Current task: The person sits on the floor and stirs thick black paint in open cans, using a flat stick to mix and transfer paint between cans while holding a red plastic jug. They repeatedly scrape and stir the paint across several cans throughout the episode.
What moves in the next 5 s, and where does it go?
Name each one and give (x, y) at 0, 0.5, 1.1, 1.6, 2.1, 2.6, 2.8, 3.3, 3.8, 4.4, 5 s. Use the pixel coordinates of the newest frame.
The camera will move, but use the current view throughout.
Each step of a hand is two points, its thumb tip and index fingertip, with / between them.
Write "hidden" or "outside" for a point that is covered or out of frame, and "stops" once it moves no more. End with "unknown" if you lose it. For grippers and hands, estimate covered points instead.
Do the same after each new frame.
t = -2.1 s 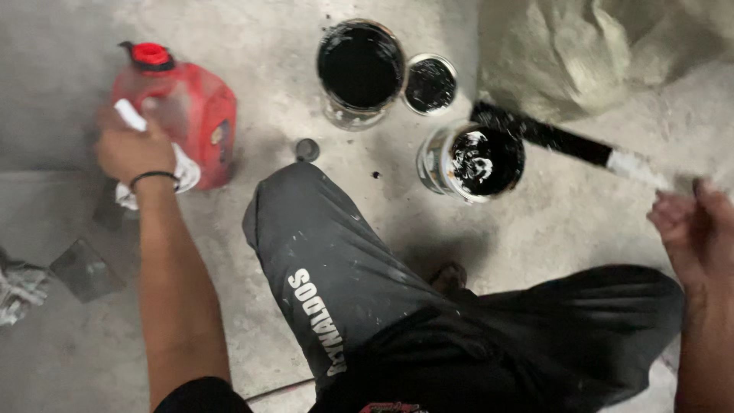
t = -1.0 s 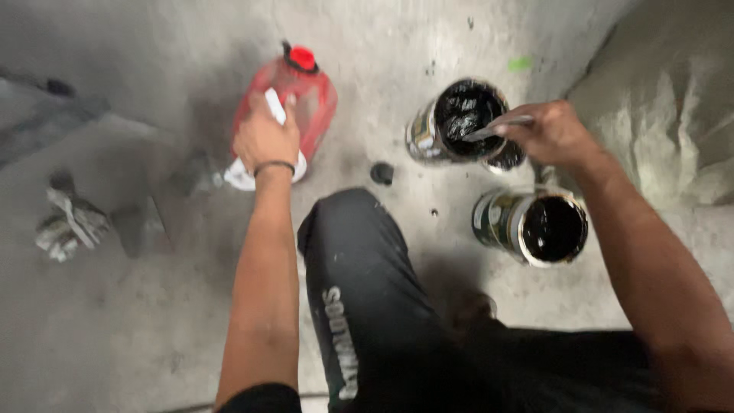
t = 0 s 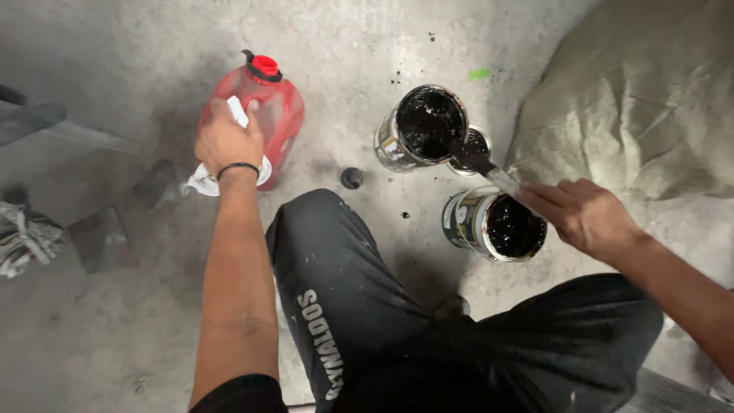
flat paint-coated stir stick: (495, 174) (566, 163) (482, 161) (523, 140) (451, 124) (435, 110) (434, 110) (445, 153) (422, 110) (423, 130) (440, 137)
left hand: (255, 105)/(226, 114) (255, 100)/(226, 109) (246, 104)/(217, 112) (249, 109)/(221, 119) (248, 102)/(218, 109) (241, 107)/(210, 115) (238, 109)/(208, 117) (243, 113)/(215, 121) (246, 109)/(219, 120) (241, 107)/(213, 117) (250, 107)/(216, 110)
right hand: (556, 214)/(522, 193) (567, 163)/(556, 157) (518, 184)/(508, 186) (558, 141)/(562, 144) (468, 124)/(460, 122) (448, 111)/(446, 106) (436, 109)/(431, 105) (453, 149)/(449, 147) (436, 116)/(430, 110) (436, 130)/(432, 125) (447, 126)/(468, 136)

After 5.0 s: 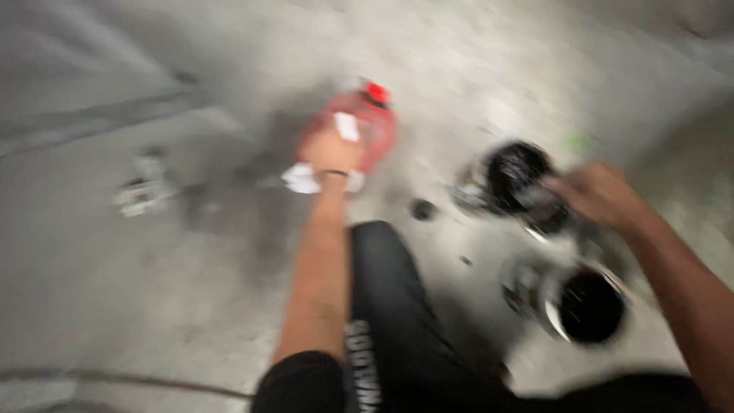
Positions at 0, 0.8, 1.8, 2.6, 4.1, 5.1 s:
flat paint-coated stir stick: (537, 193) (532, 173) (557, 191) (555, 191) (577, 171) (543, 176)
left hand: (362, 125)/(333, 122) (364, 120)/(336, 120) (374, 122)/(346, 126) (384, 120)/(358, 123) (370, 124)/(343, 126) (367, 116)/(341, 121)
right hand: (549, 184)/(569, 200) (551, 165)/(552, 176) (569, 182)/(567, 189) (572, 177)/(580, 185) (595, 175)/(595, 173) (555, 170)/(553, 168)

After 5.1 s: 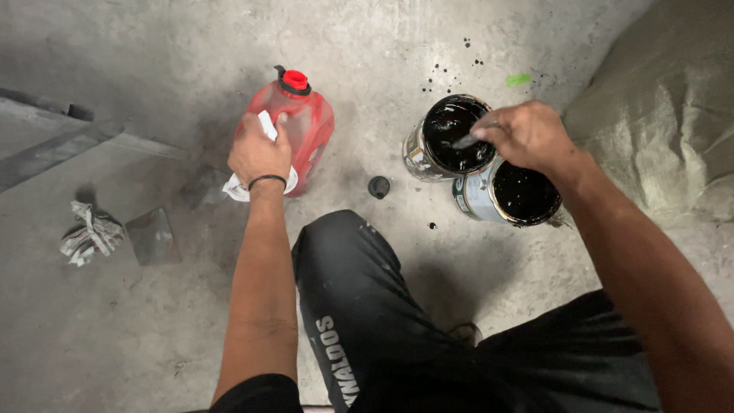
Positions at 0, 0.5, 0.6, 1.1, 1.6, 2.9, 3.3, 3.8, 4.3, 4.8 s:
flat paint-coated stir stick: (468, 140) (471, 138) (481, 149) (528, 178) (569, 203) (576, 214) (643, 224) (566, 182) (567, 209) (561, 233)
right hand: (477, 132)/(476, 130) (483, 138)/(482, 132) (491, 145)/(489, 141) (590, 202)/(550, 191) (634, 234)/(612, 225) (653, 251)/(644, 263) (723, 258)/(710, 262) (585, 184)/(587, 176) (617, 209)/(613, 214) (616, 254)/(601, 258)

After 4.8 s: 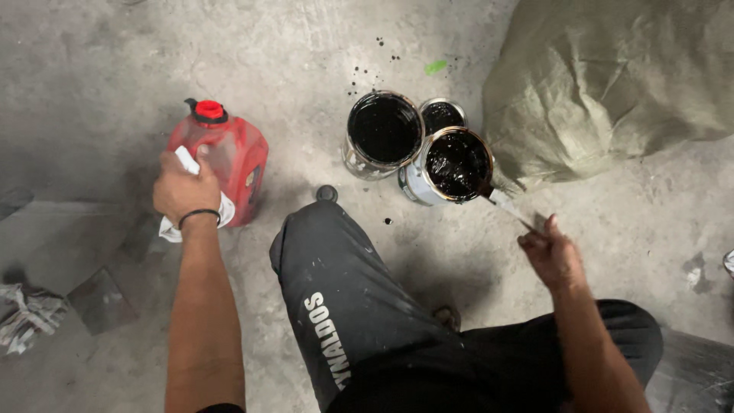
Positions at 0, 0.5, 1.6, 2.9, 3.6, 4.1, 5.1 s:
flat paint-coated stir stick: (502, 201) (506, 202) (467, 161) (480, 138) (507, 189) (543, 172) (509, 174)
left hand: (204, 149)/(179, 164) (205, 149)/(179, 164) (211, 145)/(183, 155) (206, 150)/(182, 160) (206, 146)/(180, 159) (206, 146)/(179, 160) (217, 140)/(179, 155)
right hand: (553, 209)/(541, 216) (573, 236)/(555, 237) (530, 180)/(502, 173) (509, 134)/(503, 124) (561, 186)/(541, 193) (585, 178)/(577, 189) (515, 174)/(518, 175)

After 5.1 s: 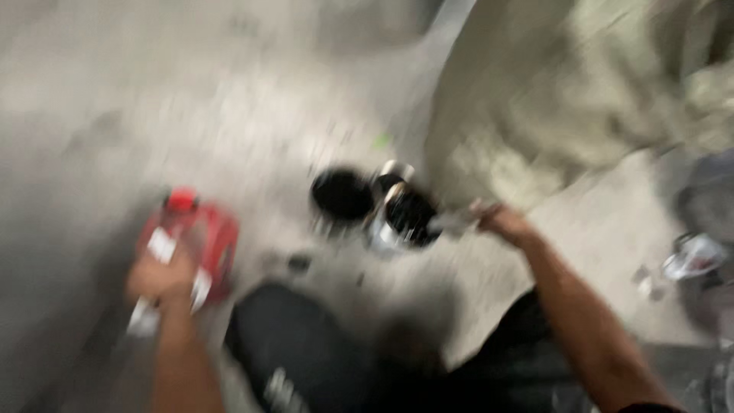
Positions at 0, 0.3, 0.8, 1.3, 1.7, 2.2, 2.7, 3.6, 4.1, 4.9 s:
flat paint-coated stir stick: (452, 221) (449, 236) (450, 247) (457, 246) (411, 197) (401, 212) (453, 228) (445, 225) (453, 217) (427, 205)
left hand: (183, 228)/(144, 248) (179, 236)/(156, 253) stops
right hand: (456, 220)/(460, 221) (487, 224)/(475, 231) (501, 255)/(486, 261) (520, 267)/(498, 270) (466, 193)/(454, 197) (441, 217)/(418, 215) (520, 244)/(490, 236) (504, 242)/(482, 232) (512, 224)/(500, 217) (441, 202)/(437, 195)

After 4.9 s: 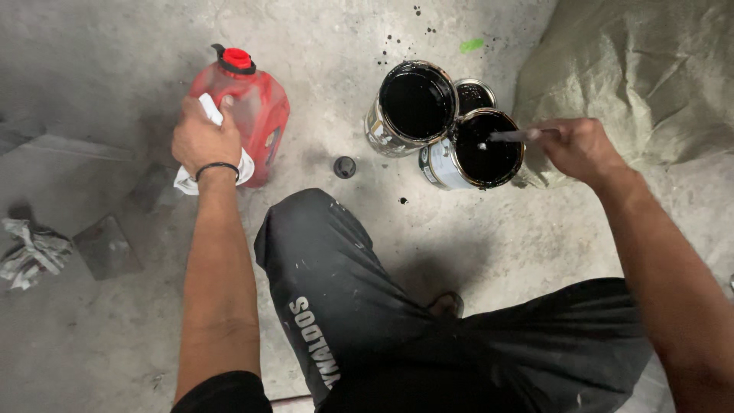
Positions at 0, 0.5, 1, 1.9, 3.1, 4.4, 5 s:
flat paint-coated stir stick: (516, 135) (527, 170) (534, 186) (539, 191) (502, 149) (513, 140) (528, 167)
right hand: (536, 136)/(533, 126) (569, 164)/(560, 179) (588, 192)/(572, 198) (612, 228)/(592, 228) (576, 191)/(543, 178) (550, 141)/(533, 134) (569, 152)/(564, 172)

